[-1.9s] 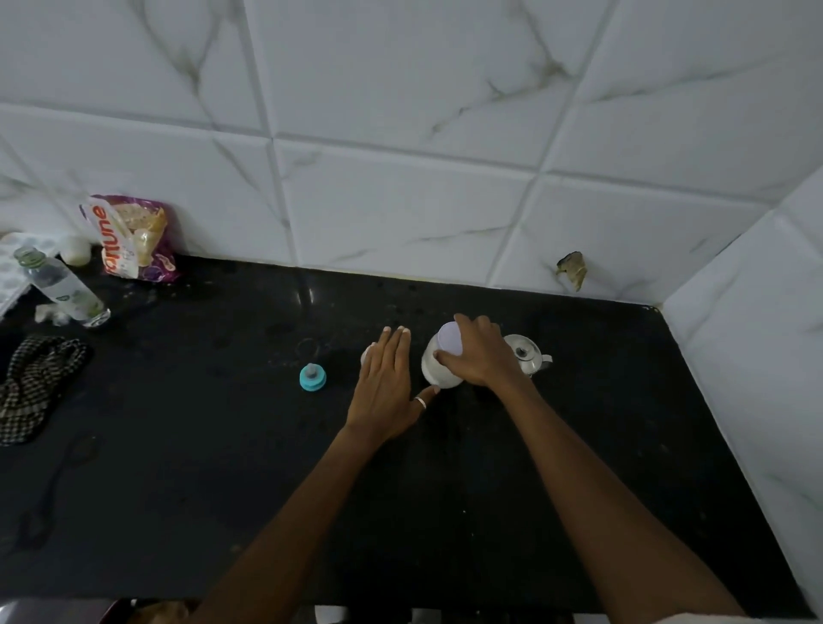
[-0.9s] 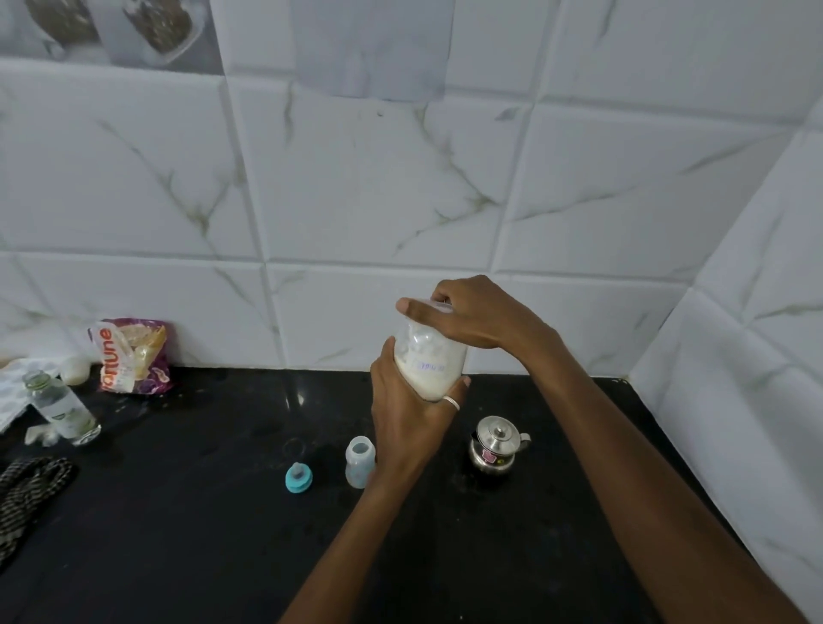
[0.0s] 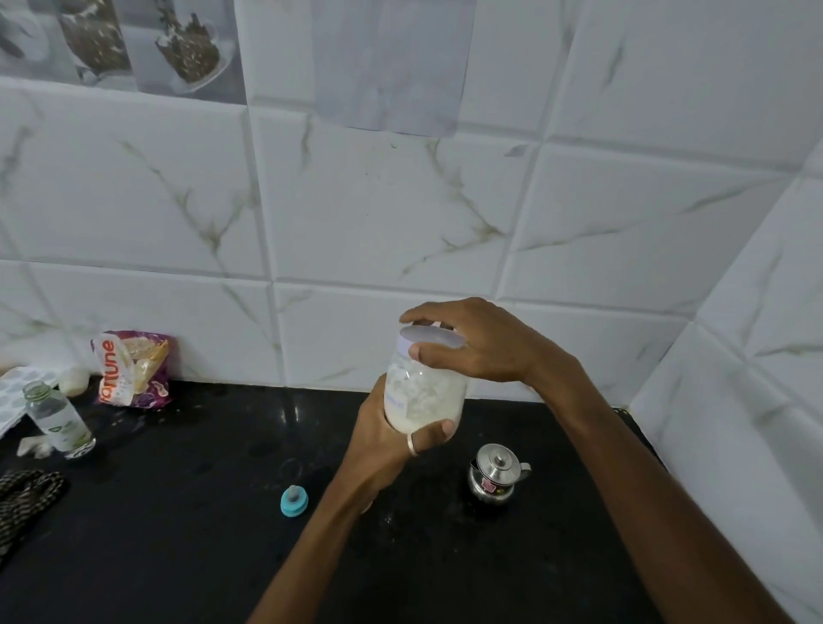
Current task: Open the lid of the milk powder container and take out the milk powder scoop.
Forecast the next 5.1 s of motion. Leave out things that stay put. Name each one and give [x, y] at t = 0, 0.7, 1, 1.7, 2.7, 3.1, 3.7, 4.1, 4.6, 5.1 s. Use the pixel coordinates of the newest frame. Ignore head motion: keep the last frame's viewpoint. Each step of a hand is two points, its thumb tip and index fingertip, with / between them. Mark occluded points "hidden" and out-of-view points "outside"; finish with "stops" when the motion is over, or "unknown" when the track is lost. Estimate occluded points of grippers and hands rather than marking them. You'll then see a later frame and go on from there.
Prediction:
clear milk powder jar: [426, 389] [428, 382] [421, 380] [414, 389] [424, 436] [420, 459] [416, 550] [416, 556] [403, 535] [369, 517]
round lavender lid: [431, 341] [437, 349] [433, 339] [423, 345] [431, 398] [477, 442] [476, 565] [481, 573] stops
pale green measuring scoop: hidden hidden hidden hidden hidden [427, 447] [426, 537] [426, 543] [415, 525] [382, 509]
left hand: [454, 432]/[423, 380] [456, 413]/[419, 359] [454, 409]/[410, 358] [447, 405]/[419, 356] [442, 457]/[439, 428] [452, 497]/[419, 442] [452, 594]/[409, 529] [452, 603]/[403, 535] [428, 573]/[415, 521] [382, 546]/[366, 486]
right hand: [410, 344]/[402, 322] [404, 323]/[446, 318] [423, 352]/[414, 325] [396, 348]/[434, 325] [411, 417]/[444, 362] [467, 458]/[496, 412] [467, 585]/[493, 540] [475, 576]/[496, 535] [440, 508]/[437, 494] [394, 502]/[386, 484]

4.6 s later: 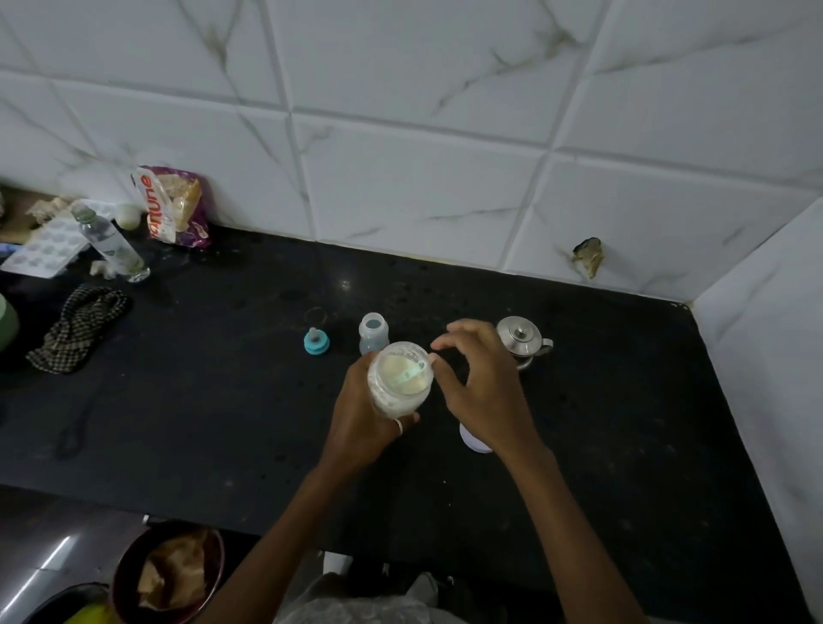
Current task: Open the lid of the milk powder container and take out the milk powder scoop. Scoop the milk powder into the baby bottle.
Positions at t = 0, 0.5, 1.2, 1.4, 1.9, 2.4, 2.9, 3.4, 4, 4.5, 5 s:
clear milk powder jar: [400, 380] [364, 357] [395, 342] [401, 341] [408, 342] [413, 336] [441, 339] [442, 339] [441, 337] [447, 340] [436, 336]
pale green measuring scoop: [413, 373] [381, 354] [399, 328] [410, 336] [418, 347] [443, 321] [456, 337] [455, 324] [458, 330] [455, 326] [459, 320]
left hand: [420, 414]/[412, 369] [378, 385]/[368, 331] [392, 379]/[373, 311] [393, 380]/[376, 311] [399, 385]/[389, 311] [423, 372]/[398, 315] [430, 381]/[420, 310] [433, 381]/[419, 312] [442, 373]/[417, 316] [441, 383]/[426, 314] [446, 369]/[418, 316]
right hand: [434, 358]/[434, 346] [392, 349]/[388, 332] [431, 359]/[413, 342] [437, 366]/[421, 350] [424, 353]/[415, 346] [474, 327]/[472, 317] [463, 337]/[457, 333] [468, 328]/[468, 319] [477, 332]/[475, 325] [465, 326]/[465, 317] [480, 326]/[482, 317]

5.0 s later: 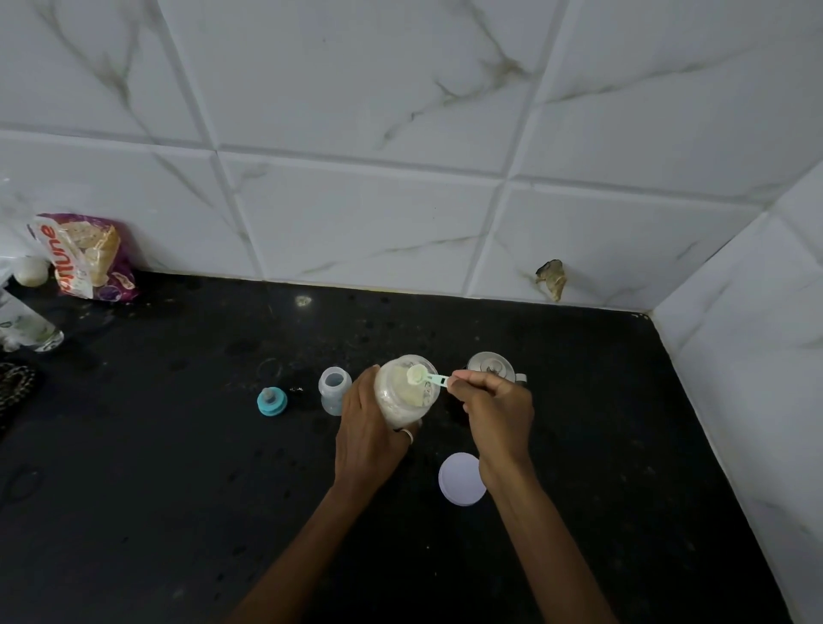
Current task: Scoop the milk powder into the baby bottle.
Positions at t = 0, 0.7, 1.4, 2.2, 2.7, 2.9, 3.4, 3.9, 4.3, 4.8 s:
pale green measuring scoop: [428, 377] [442, 370] [435, 368] [424, 390] [424, 380] [422, 359] [392, 350] [380, 354] stops
small clear baby bottle: [333, 390] [333, 390] [333, 390] [335, 389] [336, 381] [341, 376] [358, 369] stops
left hand: [419, 425]/[383, 369] [435, 417]/[404, 370] [427, 426]/[370, 372] [360, 405]/[314, 365] [357, 392]/[333, 367] [367, 388]/[340, 358] [382, 383]/[350, 341] stops
right hand: [452, 382]/[453, 372] [464, 379]/[466, 367] [457, 375]/[459, 365] [445, 405]/[448, 395] [445, 397]/[449, 386] [447, 379]/[449, 366] [429, 356]/[427, 346] [414, 361]/[408, 351] [404, 367]/[397, 356] [407, 362]/[399, 352]

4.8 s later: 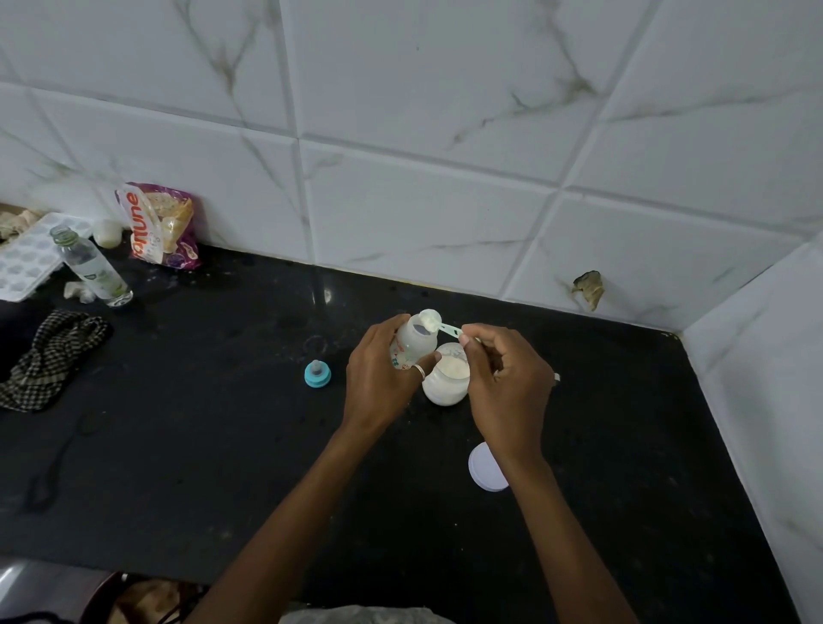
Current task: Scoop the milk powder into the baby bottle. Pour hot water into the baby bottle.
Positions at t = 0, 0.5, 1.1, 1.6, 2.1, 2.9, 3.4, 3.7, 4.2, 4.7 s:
pale green measuring scoop: [442, 325] [470, 323] [472, 349] [459, 359] stops
small clear baby bottle: [413, 341] [413, 341] [407, 345] [405, 353] [403, 357] [434, 351] [460, 361] [459, 370] [458, 367] [448, 341]
small steel kettle: [538, 370] [538, 370] [538, 370] [538, 370] [538, 370] [538, 370] [538, 370] [554, 373] [549, 375] [570, 311]
left hand: [435, 355]/[408, 317] [437, 355]/[407, 317] [430, 358]/[404, 325] [430, 365]/[401, 333] [428, 368]/[404, 336] [457, 367]/[436, 332] [478, 380]/[463, 342] [478, 387]/[461, 348] [478, 383]/[458, 346] [472, 355]/[450, 319]
right hand: [471, 337]/[466, 327] [497, 343]/[497, 333] [497, 350]/[493, 343] [467, 356]/[456, 353] [459, 357]/[452, 345] [524, 330]/[523, 353] [559, 363]/[552, 379] [547, 358]/[550, 385] [544, 353]/[531, 380] [562, 292]/[563, 319]

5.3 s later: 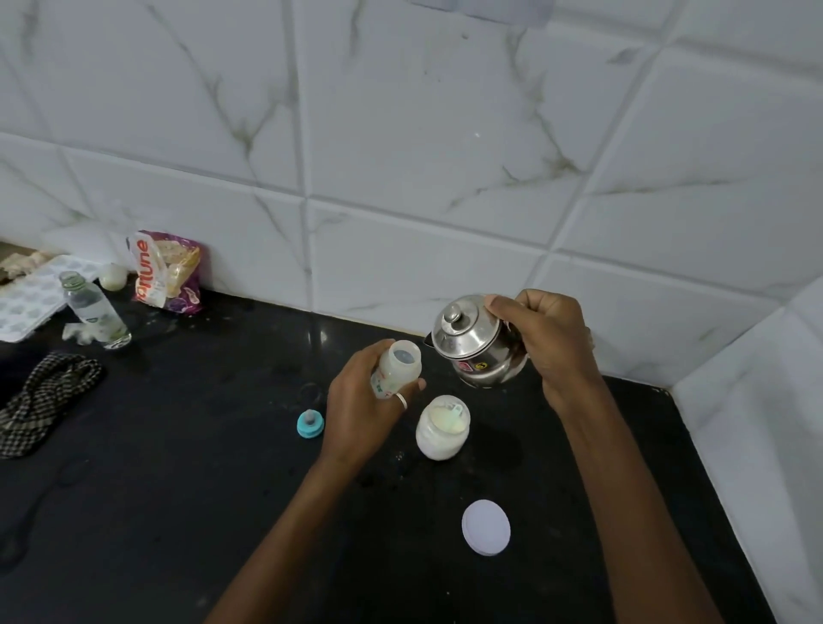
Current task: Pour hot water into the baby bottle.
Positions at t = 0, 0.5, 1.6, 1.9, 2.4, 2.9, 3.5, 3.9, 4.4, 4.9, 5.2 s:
small clear baby bottle: [396, 369] [374, 363] stops
small steel kettle: [477, 341] [433, 333] [431, 320] [431, 318] [434, 314] [439, 311] [438, 310] [437, 308] [439, 305] stops
left hand: [422, 382]/[395, 344] [400, 377]/[376, 339] stops
right hand: [489, 298]/[504, 324] [447, 290]/[469, 319] [433, 273]/[454, 293] [435, 271]/[455, 291] [436, 267]/[459, 287] [440, 265]/[460, 285] [437, 264]/[460, 284] [436, 261]/[458, 283] [436, 260]/[458, 279] [435, 256]/[458, 273] [435, 253]/[458, 273]

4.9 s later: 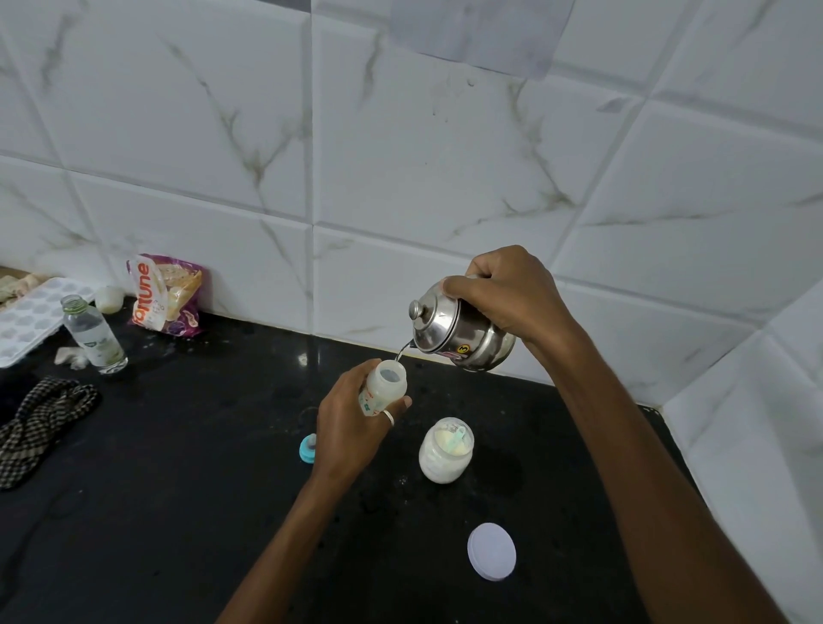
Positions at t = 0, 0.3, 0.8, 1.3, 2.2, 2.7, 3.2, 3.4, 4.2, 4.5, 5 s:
small clear baby bottle: [382, 387] [382, 387] [382, 387] [380, 387] [380, 386] [380, 386] [380, 387] [381, 387] [384, 382] [391, 376] [420, 380]
small steel kettle: [460, 328] [461, 326] [461, 326] [458, 322] [458, 318] [459, 320] [458, 320] [457, 319] [459, 335] [466, 343] [513, 356]
left hand: [407, 401]/[381, 363] [407, 401]/[380, 362] [407, 399]/[381, 363] [404, 399]/[376, 362] [406, 399]/[378, 362] [405, 399]/[378, 363] [405, 399]/[378, 364] [405, 400]/[379, 363] [410, 395]/[383, 358] [418, 388]/[390, 351] [445, 395]/[419, 357]
right hand: [449, 284]/[472, 300] [449, 281]/[472, 300] [450, 284]/[477, 297] [446, 279]/[474, 293] [447, 274]/[472, 289] [445, 275]/[468, 291] [443, 276]/[472, 291] [443, 276]/[472, 291] [445, 291]/[467, 309] [466, 299]/[492, 320] [545, 321]/[549, 345]

